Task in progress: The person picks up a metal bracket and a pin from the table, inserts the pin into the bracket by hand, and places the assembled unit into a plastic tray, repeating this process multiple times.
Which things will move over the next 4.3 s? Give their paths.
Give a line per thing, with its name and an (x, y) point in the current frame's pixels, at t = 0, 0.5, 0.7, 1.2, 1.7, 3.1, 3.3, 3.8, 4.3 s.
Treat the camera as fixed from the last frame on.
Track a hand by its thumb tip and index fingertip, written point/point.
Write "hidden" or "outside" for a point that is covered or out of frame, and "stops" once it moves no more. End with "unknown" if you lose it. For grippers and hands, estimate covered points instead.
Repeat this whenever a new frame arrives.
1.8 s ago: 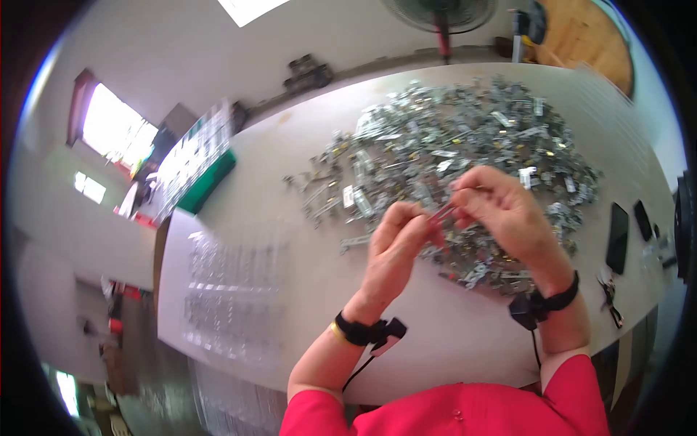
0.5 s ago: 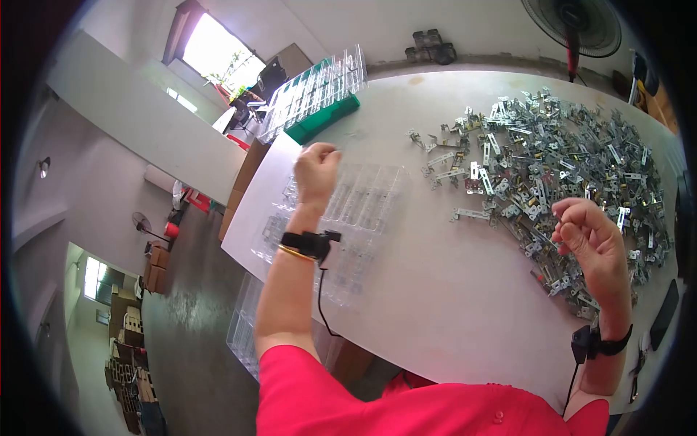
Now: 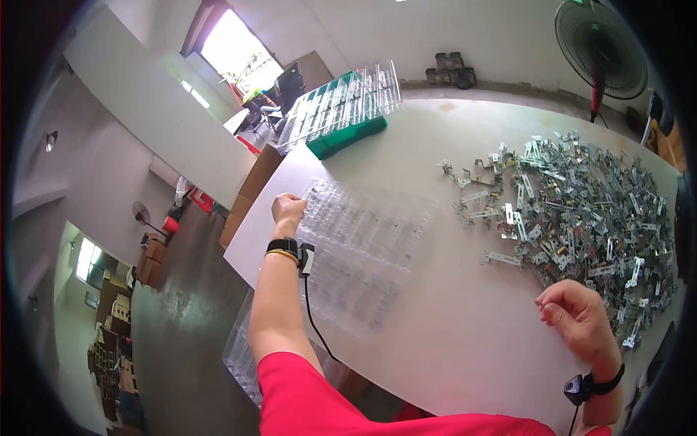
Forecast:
thin flat metal pin: (539, 304) (499, 323) (499, 325) (581, 286) hidden hidden hidden hidden hidden
left hand: (303, 201)/(301, 203) (304, 208)/(304, 206) (305, 209)/(305, 208) (361, 176)/(357, 178) unknown
right hand: (547, 309)/(546, 307) (508, 328)/(507, 325) (507, 331)/(506, 328) (587, 292)/(586, 287) unknown

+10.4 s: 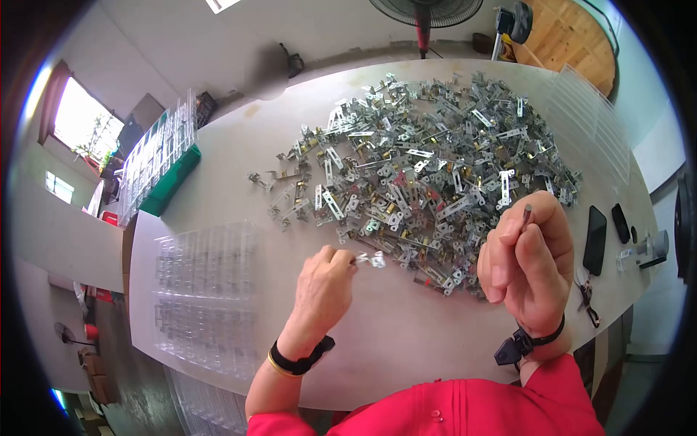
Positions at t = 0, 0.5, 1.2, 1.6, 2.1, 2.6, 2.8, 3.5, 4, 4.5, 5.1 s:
silver slotted metal bracket: (367, 259) (389, 244) (393, 243) (399, 250) (406, 253) (390, 240) (392, 242) (392, 244) (391, 245) (390, 243) (405, 251)
thin flat metal pin: (526, 216) (434, 197) (408, 239) (405, 247) (412, 250) (412, 235) (412, 238) (413, 243) stops
left hand: (351, 267)/(351, 260) (386, 231)/(400, 235) (382, 238)/(396, 244) (391, 246)/(397, 247) (407, 257)/(406, 255) (375, 235)/(391, 242) (377, 237)/(391, 244) (380, 241)/(388, 249) (379, 242)/(387, 249) (378, 241)/(386, 249) (389, 249)/(395, 256)
right hand: (536, 230)/(508, 229) (452, 209)/(444, 210) (421, 246)/(422, 239) (420, 248)/(423, 236) (425, 247)/(428, 246) (429, 243)/(432, 240) (429, 245)/(431, 242) (429, 246)/(433, 243) (430, 249)/(434, 245) (429, 250)/(431, 251) (427, 250)/(424, 244)

